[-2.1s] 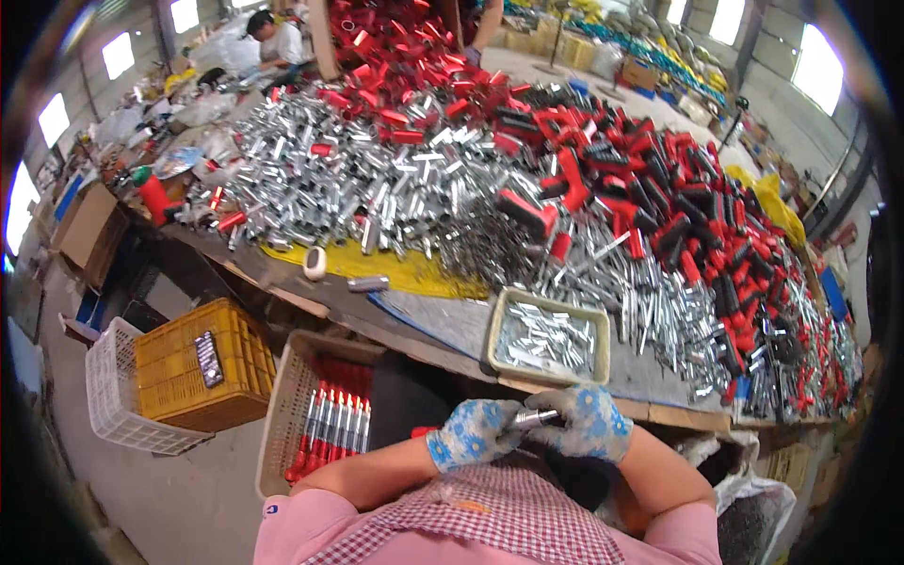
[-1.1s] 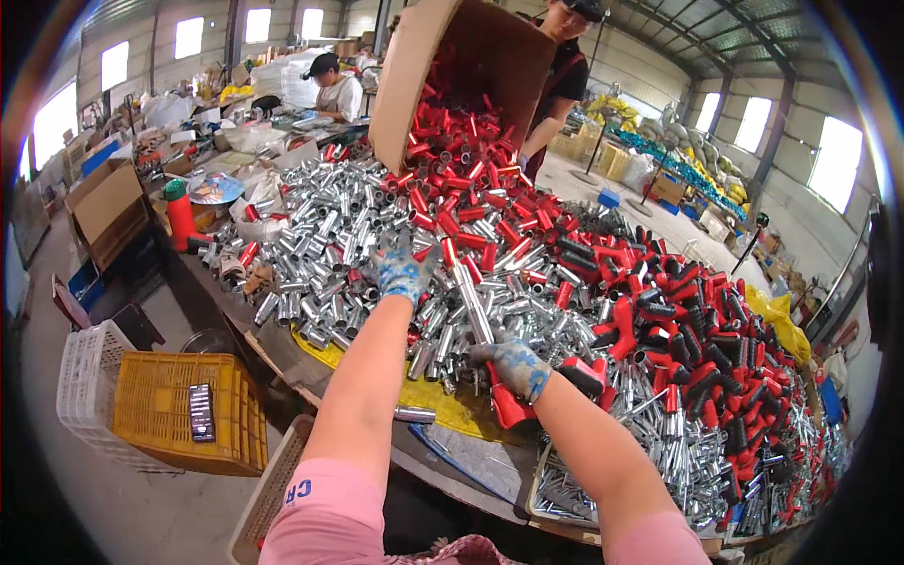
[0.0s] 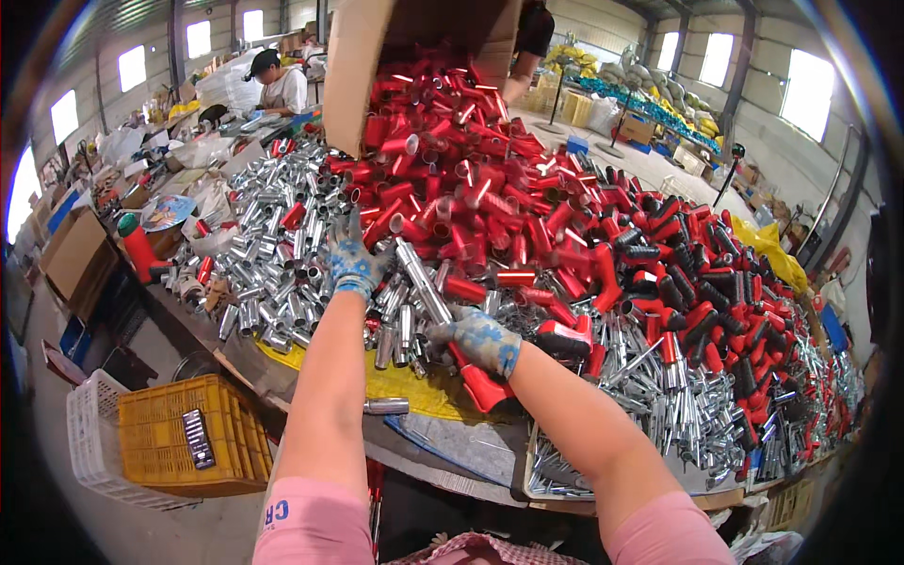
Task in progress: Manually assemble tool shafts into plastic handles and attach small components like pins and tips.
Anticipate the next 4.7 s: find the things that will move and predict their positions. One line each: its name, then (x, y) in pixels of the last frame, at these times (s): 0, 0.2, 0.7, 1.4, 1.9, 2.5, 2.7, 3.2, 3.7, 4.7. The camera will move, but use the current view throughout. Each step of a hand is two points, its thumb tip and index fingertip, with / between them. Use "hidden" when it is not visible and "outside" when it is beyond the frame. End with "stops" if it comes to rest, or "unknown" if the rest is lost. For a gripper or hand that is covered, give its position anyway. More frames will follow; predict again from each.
chrome tool with red handle: (446, 328) (444, 326) (444, 325) (441, 325) (439, 341) (507, 522) (517, 554) (530, 545) (519, 541) (529, 533)
left hand: (394, 247)/(354, 209) (389, 247)/(349, 209) (392, 249)/(346, 212) (390, 247)/(344, 212) (378, 247)/(364, 222) (425, 459)/(455, 454) (453, 506)/(467, 508) (518, 520)/(525, 527) (519, 530)/(521, 537) (519, 520)/(529, 523)
right hand: (429, 334)/(424, 324) (426, 331)/(422, 325) (426, 333)/(426, 332) (424, 333)/(425, 331) (426, 354)/(422, 341) (527, 550)/(490, 513) outside/(511, 557) (525, 537)/(517, 538) (518, 536)/(507, 537) (526, 543)/(525, 524)

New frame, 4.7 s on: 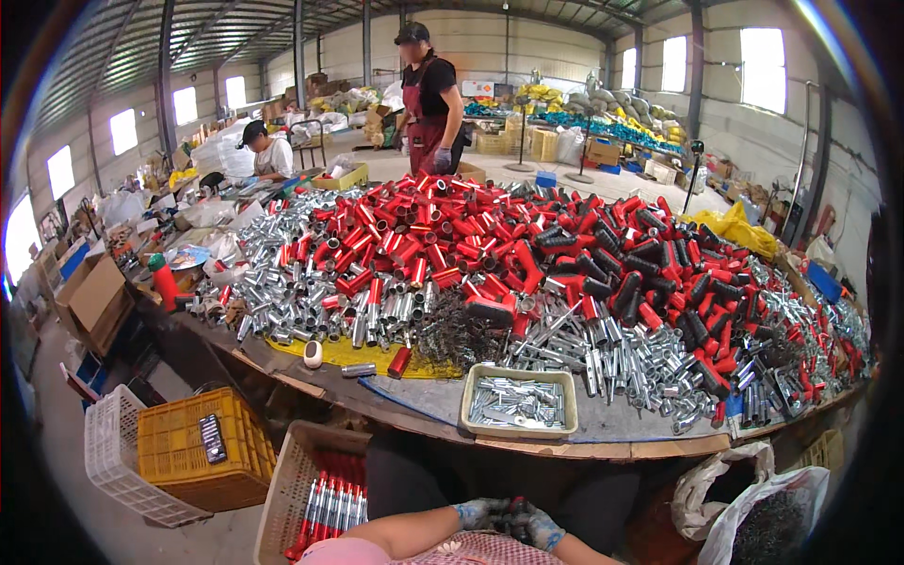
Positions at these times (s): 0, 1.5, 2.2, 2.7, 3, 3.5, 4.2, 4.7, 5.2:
left hand: (506, 503)/(517, 507) (505, 500)/(515, 502) (512, 508)/(516, 509) (509, 507)/(515, 509) (511, 504)/(516, 507) (511, 507)/(515, 510) (512, 508)/(518, 504) (511, 524)/(520, 514) (509, 521)/(520, 510)

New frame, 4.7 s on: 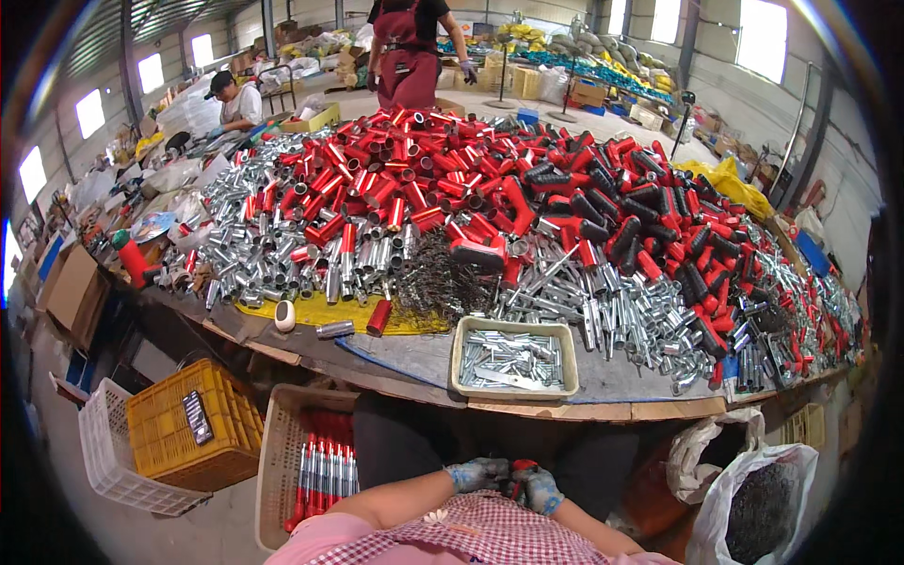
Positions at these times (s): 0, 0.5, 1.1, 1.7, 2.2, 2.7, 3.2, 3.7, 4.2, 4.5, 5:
chrome tool with red handle: (520, 472) (523, 471) (530, 469) (533, 473) (538, 482) (539, 478) (531, 473) (530, 476) (530, 474) (518, 466) hidden
left hand: (505, 482)/(514, 470) (503, 477)/(513, 464) (511, 471)/(519, 461) (527, 466)/(535, 472) (536, 482)/(537, 491) (532, 481)/(534, 488) (527, 474)/(531, 478) (526, 478)/(534, 480) (527, 475)/(533, 479) (520, 445)/(528, 450) (522, 455)/(513, 457)
right hand: (514, 476)/(512, 464) (515, 475)/(515, 466) (520, 472)/(521, 461) (530, 476)/(524, 472) (535, 483)/(531, 475) (528, 475)/(527, 478) (525, 480)/(523, 475) (525, 477)/(523, 474) (526, 472)/(523, 470) (515, 449)/(511, 448) (461, 457)/(458, 457)

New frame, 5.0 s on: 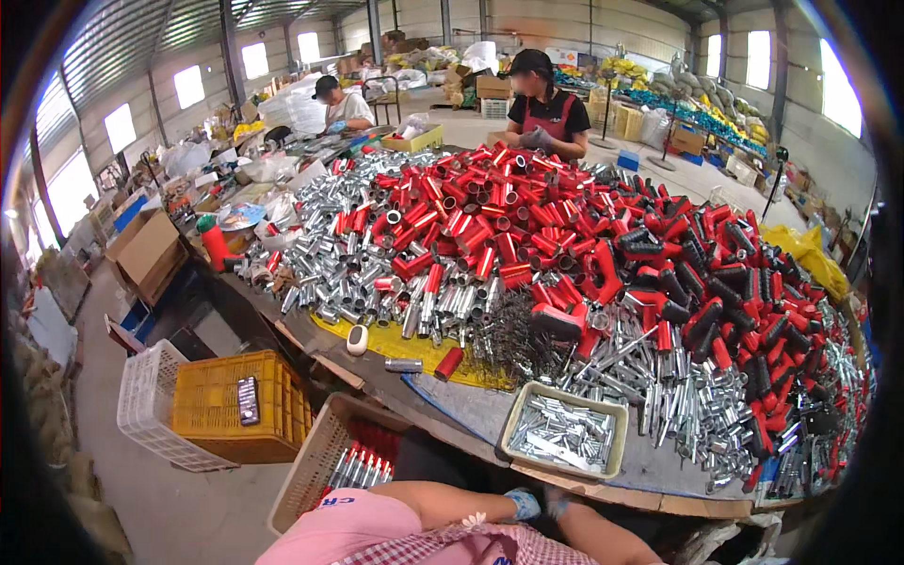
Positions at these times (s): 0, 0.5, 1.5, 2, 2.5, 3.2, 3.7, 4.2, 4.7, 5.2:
chrome tool with red handle: hidden hidden (456, 507) (379, 480) (413, 490) (409, 492) hidden hidden hidden hidden
short chrome tube: (404, 364) (404, 364) (404, 364) (404, 364) (404, 364) (404, 364) (404, 364) (404, 349) (467, 374) (557, 446)
steel shaft with socket end: hidden hidden hidden hidden hidden hidden hidden hidden (649, 401) (673, 471)
left hand: (550, 514)/(541, 514) (539, 528)/(536, 522) (365, 460)/(386, 466) (381, 512)/(371, 505) (405, 509)/(406, 505) (409, 520)/(392, 509) (392, 425)/(377, 404) (392, 351)/(390, 343) (448, 382)/(443, 369) (540, 436)/(543, 426)
right hand: (493, 501)/(490, 500) (501, 486)/(493, 489) (508, 521)/(486, 523) (413, 496)/(405, 505) (478, 514)/(472, 512) (454, 506)/(455, 499) (449, 515)/(450, 498) (621, 473)/(636, 455) (637, 419)/(646, 417) (679, 466)/(668, 455)

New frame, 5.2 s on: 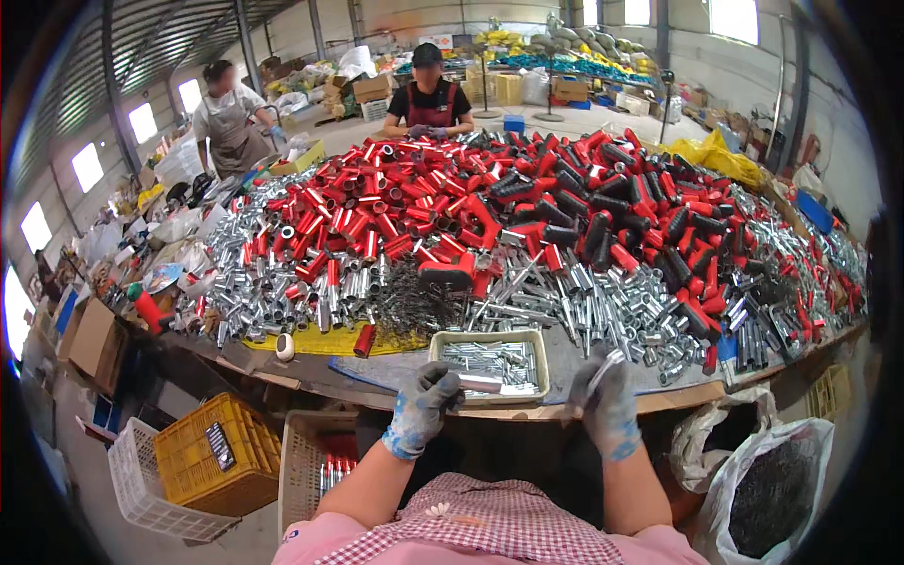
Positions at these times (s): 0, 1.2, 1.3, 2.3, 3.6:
short chrome tube: (476, 381) (614, 337) (594, 355) (513, 397) (608, 397)
steel shaft with socket end: (603, 373) (617, 373) (603, 387) (556, 408) (624, 418)
left hand: (455, 376)/(459, 369) (411, 349)/(393, 331) (401, 345)/(381, 327) (407, 389)/(413, 388) (566, 277)/(579, 265)
right hand: (605, 366)/(592, 361) (626, 344)/(610, 347) (607, 360)/(591, 368) (545, 422)/(543, 391) (608, 421)/(613, 407)

